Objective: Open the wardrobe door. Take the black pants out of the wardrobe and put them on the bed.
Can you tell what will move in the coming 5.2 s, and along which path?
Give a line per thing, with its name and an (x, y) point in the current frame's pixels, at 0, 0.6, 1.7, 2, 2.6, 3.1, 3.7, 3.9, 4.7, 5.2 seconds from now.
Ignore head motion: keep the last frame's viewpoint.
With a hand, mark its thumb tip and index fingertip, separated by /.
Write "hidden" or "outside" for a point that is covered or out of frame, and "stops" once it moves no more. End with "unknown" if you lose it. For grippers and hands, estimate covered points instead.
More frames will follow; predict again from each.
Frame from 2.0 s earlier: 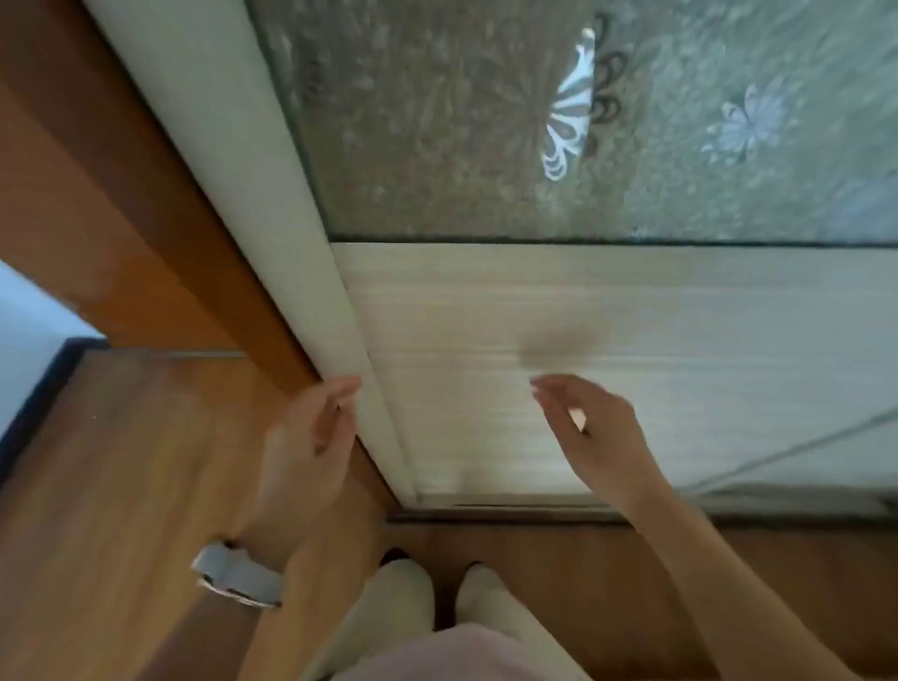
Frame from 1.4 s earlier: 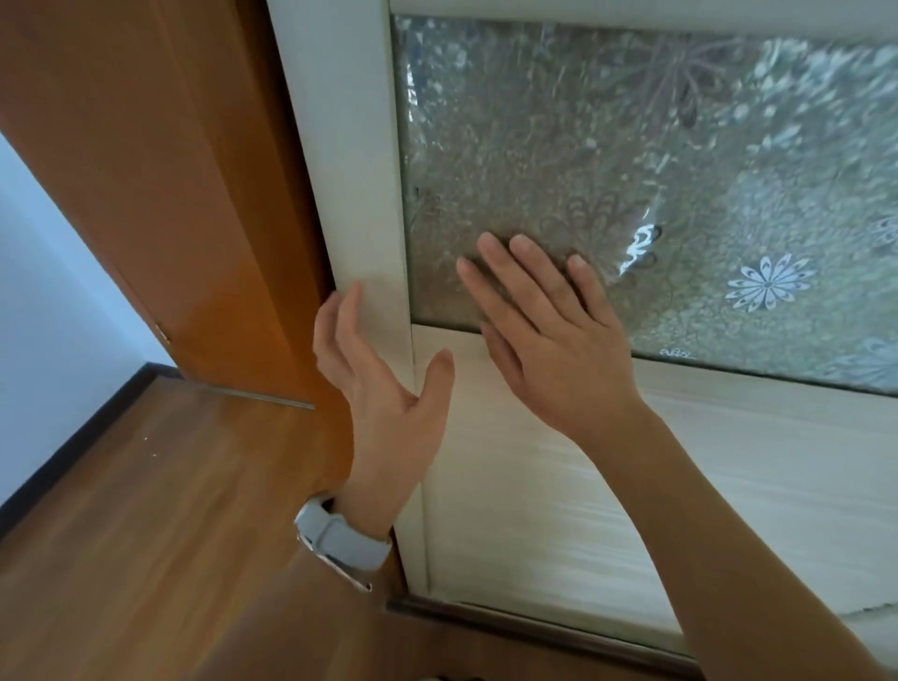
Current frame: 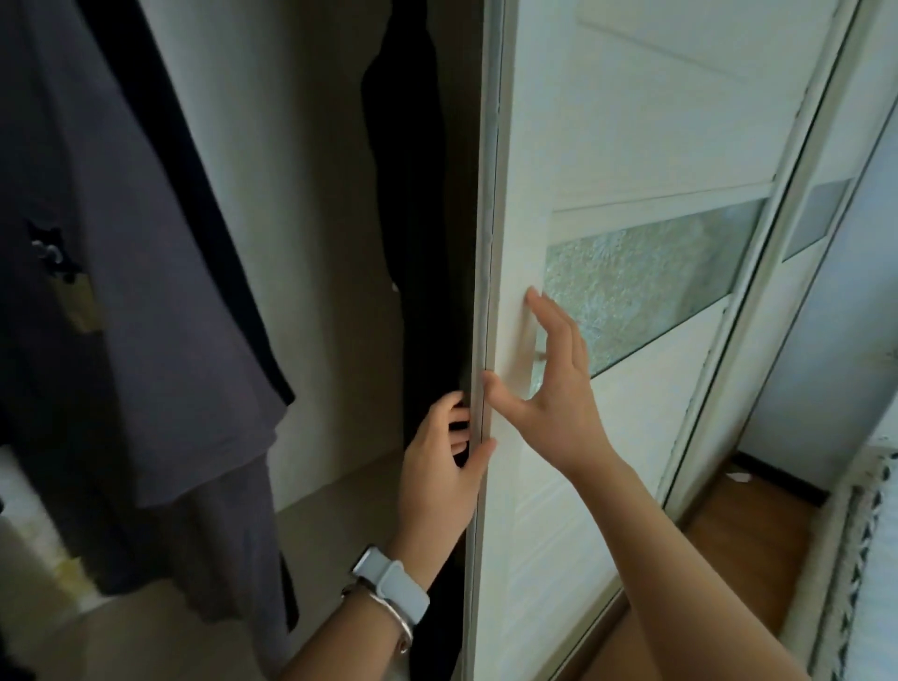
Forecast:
white sliding wardrobe door: (638, 295) (680, 268) (685, 236) (685, 236) hidden hidden hidden hidden hidden hidden
black pants on purple hanger: (417, 281) (417, 281) (417, 281) (417, 281) (393, 188) (288, 168) (232, 140) (174, 165) hidden hidden
dark T-shirt on blue hanger: (203, 225) (203, 225) (203, 225) (203, 225) (203, 225) (75, 142) (78, 89) (49, 113) hidden hidden
left hand: (494, 437)/(468, 385) (568, 388)/(553, 364) (493, 320)/(499, 331) (342, 155)/(345, 183) (420, 42)/(412, 53) outside outside outside unknown
right hand: (485, 373)/(528, 290) (557, 331)/(598, 267) (511, 273)/(499, 261) (447, 107)/(433, 92) outside outside outside outside unknown

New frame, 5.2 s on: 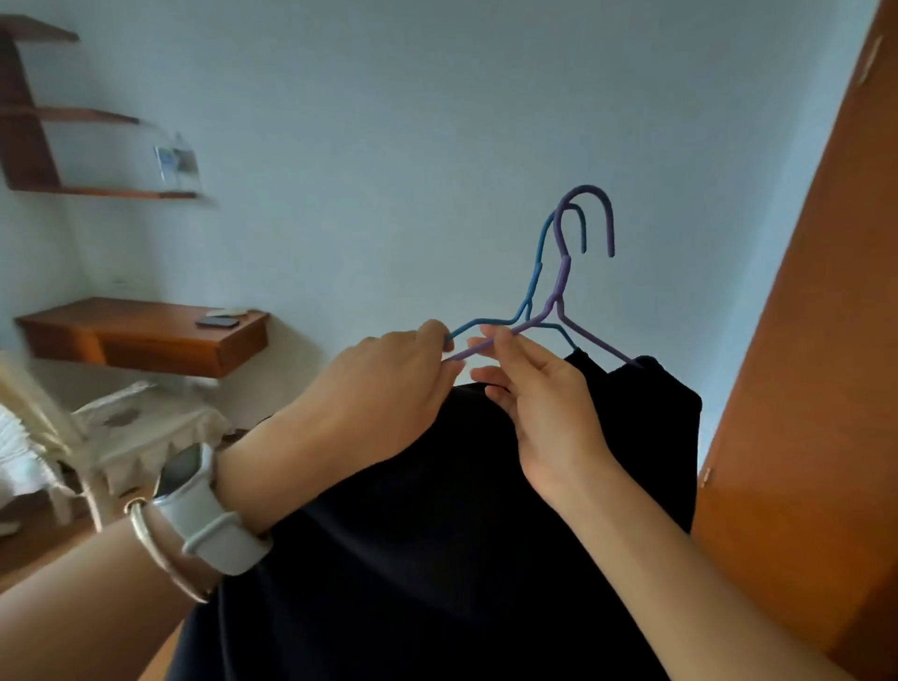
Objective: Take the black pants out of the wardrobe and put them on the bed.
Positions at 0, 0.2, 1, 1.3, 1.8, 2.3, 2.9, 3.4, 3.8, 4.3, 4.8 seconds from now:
black pants on purple hanger: (449, 548) (448, 498) (392, 385) (312, 386) (136, 421) outside outside outside outside outside outside
dark T-shirt on blue hanger: (589, 376) (552, 345) hidden hidden hidden hidden hidden hidden hidden hidden outside
left hand: (462, 344)/(451, 330) (446, 316)/(435, 301) (348, 266)/(346, 270) (251, 290)/(254, 290) (44, 306)/(29, 300) outside outside unknown
right hand: (493, 328)/(471, 331) (465, 304)/(449, 311) (395, 251)/(391, 266) (300, 263)/(303, 280) (105, 271)/(109, 281) outside outside unknown

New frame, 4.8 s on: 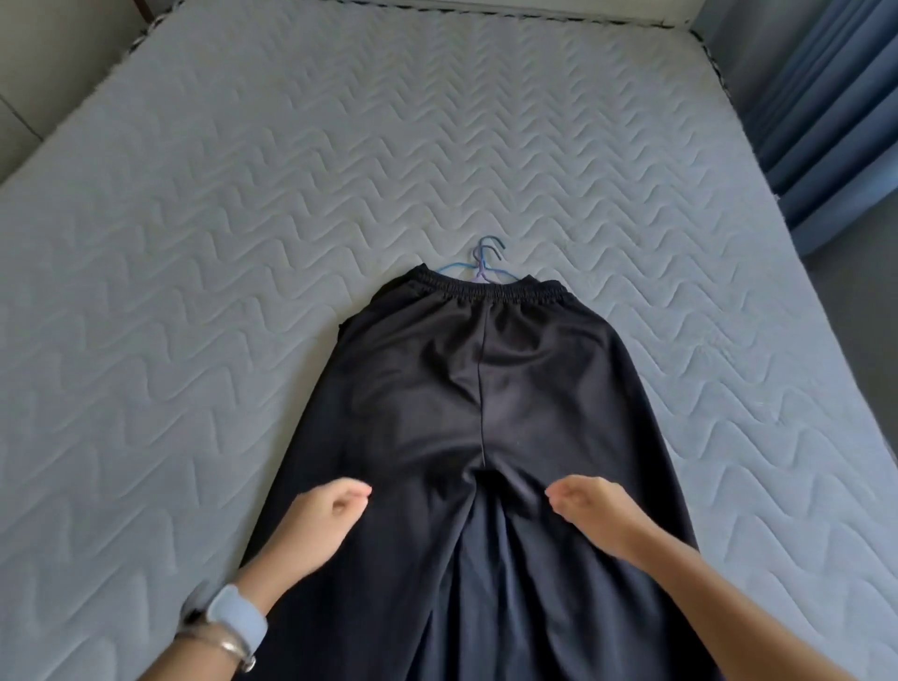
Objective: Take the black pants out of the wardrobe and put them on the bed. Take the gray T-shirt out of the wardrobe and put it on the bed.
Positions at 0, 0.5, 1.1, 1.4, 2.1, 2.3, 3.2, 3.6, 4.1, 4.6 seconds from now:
left hand: (364, 498)/(380, 490) outside unknown
right hand: (556, 496)/(545, 497) outside outside outside outside outside outside outside outside outside

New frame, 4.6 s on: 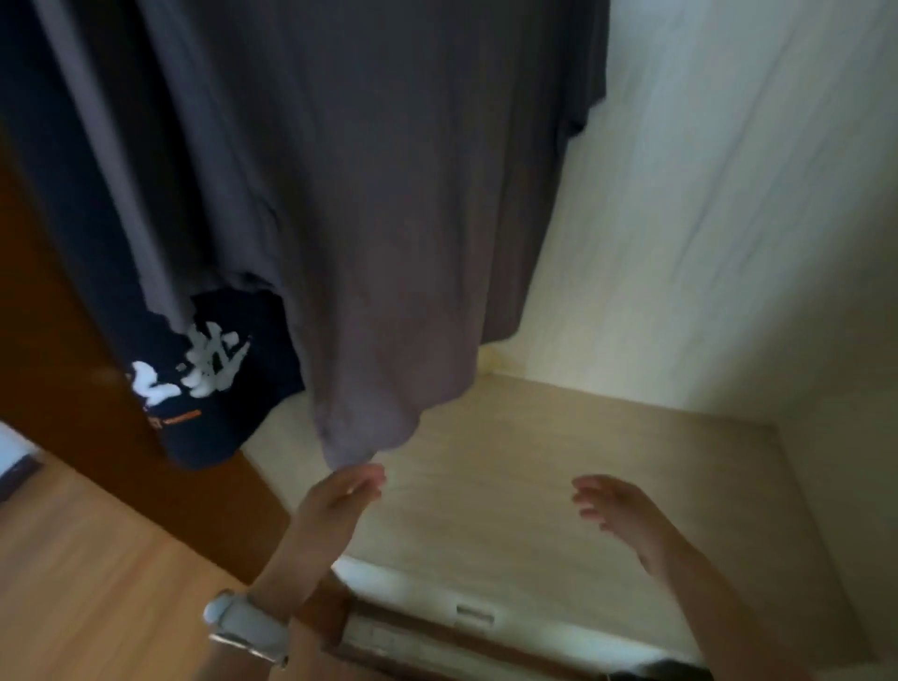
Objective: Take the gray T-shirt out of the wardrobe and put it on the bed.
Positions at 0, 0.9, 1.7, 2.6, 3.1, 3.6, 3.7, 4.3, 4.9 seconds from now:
gray T-shirt on blue hanger: (393, 197) outside outside hidden hidden hidden hidden hidden hidden
navy printed T-shirt on purple hanger: (175, 344) (107, 28) outside hidden hidden hidden hidden hidden hidden
left hand: (377, 482)/(390, 476) outside unknown
right hand: (580, 495)/(569, 482) outside unknown

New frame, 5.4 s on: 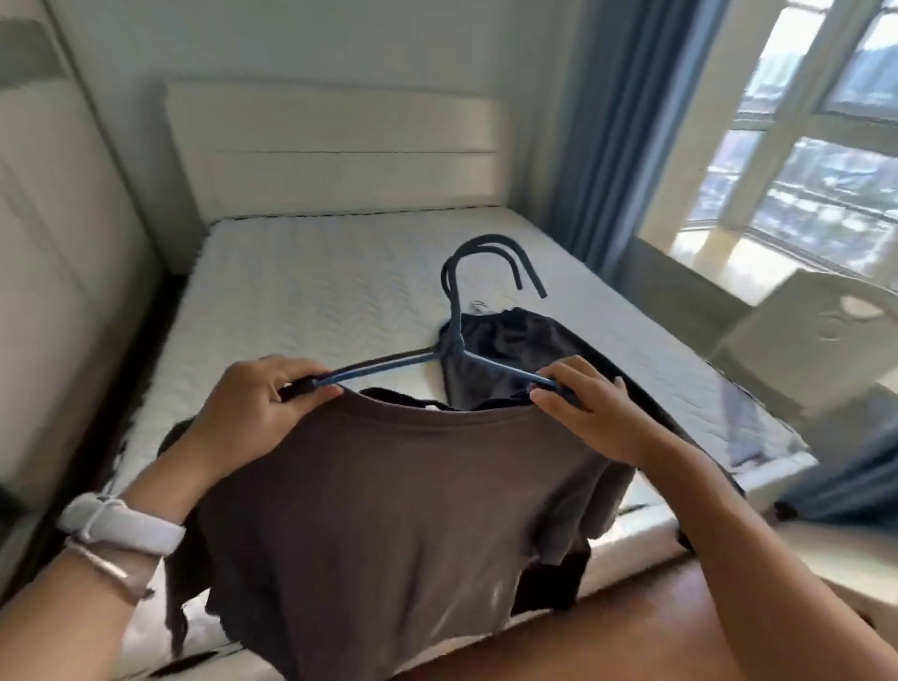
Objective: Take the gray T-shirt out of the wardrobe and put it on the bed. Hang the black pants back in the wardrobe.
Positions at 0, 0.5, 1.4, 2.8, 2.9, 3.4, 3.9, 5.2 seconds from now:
black pants on purple hanger: (526, 351) (526, 351) (526, 351) (526, 351) (526, 351) (526, 351) (526, 351) (516, 374)
gray T-shirt on blue hanger: (400, 527) (331, 414) (342, 381) (352, 443) stops
navy printed T-shirt on purple hanger: (407, 400) (333, 335) (323, 325) (352, 328) stops
left hand: (338, 399)/(334, 382) (264, 307)/(261, 288) (291, 295)/(287, 294) (327, 618)/(331, 625) (347, 617)/(350, 623) (545, 600)/(548, 598) (566, 546)/(563, 555) (498, 366)/(488, 365)
right hand: (528, 389)/(523, 387) (416, 291)/(410, 288) (373, 289)/(372, 289) (519, 613)/(510, 611) (547, 627)/(538, 628) outside (773, 617)/(765, 625) (500, 310)/(497, 309)

